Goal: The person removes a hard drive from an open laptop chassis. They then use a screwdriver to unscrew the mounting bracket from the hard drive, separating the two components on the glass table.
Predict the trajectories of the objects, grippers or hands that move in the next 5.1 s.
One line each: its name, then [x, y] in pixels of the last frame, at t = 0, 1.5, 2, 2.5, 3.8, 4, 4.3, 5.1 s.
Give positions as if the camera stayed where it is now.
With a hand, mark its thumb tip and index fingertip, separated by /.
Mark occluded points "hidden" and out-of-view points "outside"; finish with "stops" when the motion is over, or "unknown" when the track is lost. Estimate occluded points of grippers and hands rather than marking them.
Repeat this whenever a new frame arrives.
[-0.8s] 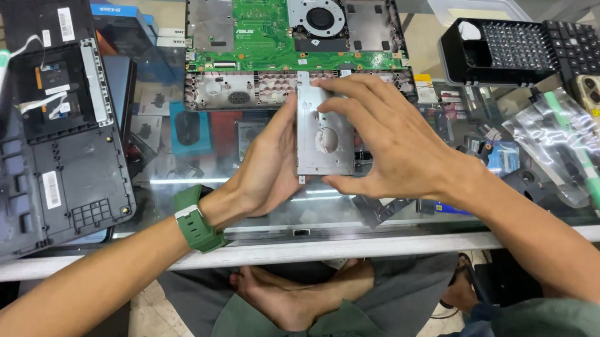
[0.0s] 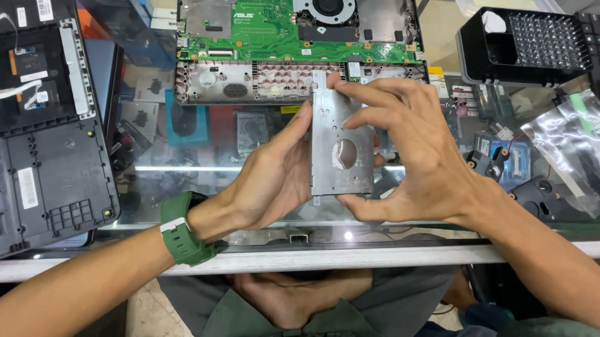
2.5-inch hard drive with white label: [342, 142] [376, 80] [354, 99] [342, 130] [330, 148] [322, 146] [319, 139] [239, 73]
silver metal drive mounting bracket: [342, 140] [373, 79] [354, 94] [340, 124] [353, 150] [369, 134] [428, 72] [357, 207]
left hand: [308, 104]/[351, 83] [330, 106]/[337, 109] [361, 144]/[332, 86] [355, 153]/[342, 92] [317, 136]/[351, 152] [318, 142]/[358, 146] [308, 136]/[368, 125] [202, 55]/[271, 27]
right hand: [334, 197]/[351, 124] [439, 65]/[391, 72] [390, 123]/[386, 94] [347, 172]/[349, 113] [342, 192]/[359, 120] [362, 179]/[375, 103] [414, 139]/[431, 45] [359, 192]/[333, 165]

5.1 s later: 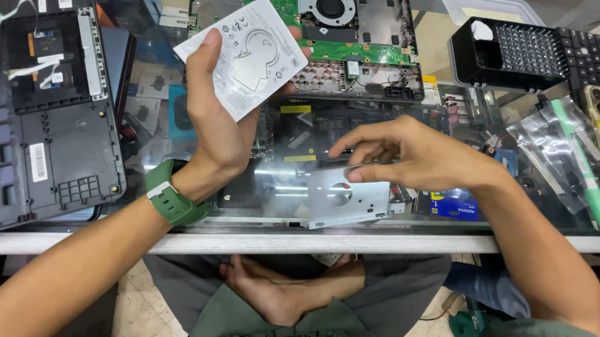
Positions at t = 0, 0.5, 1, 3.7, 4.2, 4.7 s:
2.5-inch hard drive with white label: [244, 58] [261, 67] [288, 89] hidden hidden [223, 49]
silver metal drive mounting bracket: [349, 196] [339, 196] [335, 191] stops
left hand: [213, 37]/[275, 19] [242, 48]/[296, 31] [277, 67]/[311, 58] [137, 81]/[175, 74] unknown
right hand: [351, 179]/[327, 154] [342, 169]/[331, 156] [349, 142]/[378, 94] [517, 173]/[502, 174] [479, 309]/[473, 318] [478, 279]/[482, 280]

